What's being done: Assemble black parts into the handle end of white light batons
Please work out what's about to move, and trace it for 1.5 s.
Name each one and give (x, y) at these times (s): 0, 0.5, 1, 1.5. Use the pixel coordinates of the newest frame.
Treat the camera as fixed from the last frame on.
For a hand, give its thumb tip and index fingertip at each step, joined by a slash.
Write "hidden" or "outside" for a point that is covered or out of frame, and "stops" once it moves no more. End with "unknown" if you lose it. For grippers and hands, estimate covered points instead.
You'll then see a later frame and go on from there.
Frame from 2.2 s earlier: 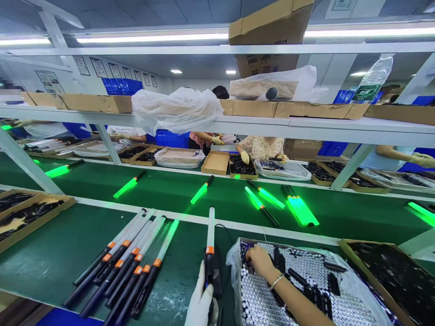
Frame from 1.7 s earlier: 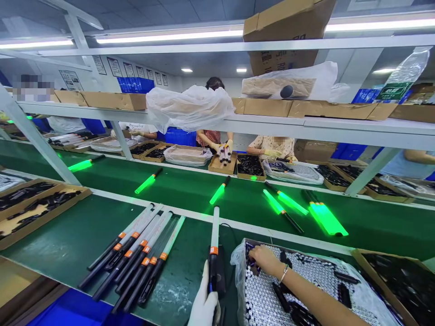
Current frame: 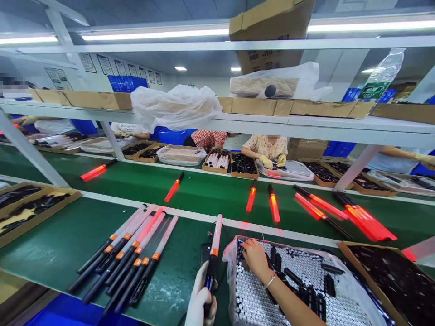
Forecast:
white light baton with black handle: (214, 252) (194, 265) (201, 254) (204, 250)
left hand: (214, 287)/(204, 262) (191, 291)/(194, 283) (192, 282)/(194, 271) (198, 276)/(197, 264)
right hand: (245, 250)/(241, 248) (235, 255)/(233, 251) (204, 296)/(195, 293) (210, 284)/(207, 278)

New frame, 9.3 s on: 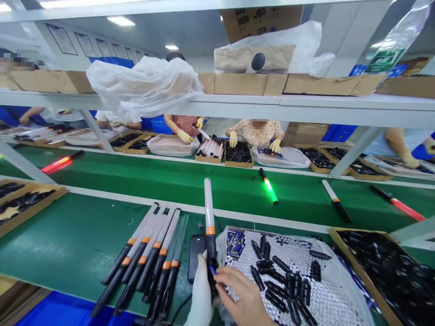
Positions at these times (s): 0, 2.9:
white light baton with black handle: (210, 231) (198, 251)
small blue battery: (213, 270) (192, 283)
left hand: (208, 257)/(211, 253) (193, 281)/(199, 275)
right hand: (222, 286)/(213, 283) (225, 244)/(230, 242)

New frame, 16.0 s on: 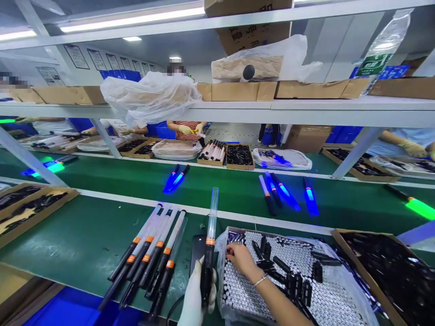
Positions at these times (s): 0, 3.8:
clear light baton with black handle: (210, 242) (223, 249)
left hand: (206, 264)/(211, 263) (220, 288)/(217, 264)
right hand: (228, 256)/(224, 252) (231, 277)/(233, 266)

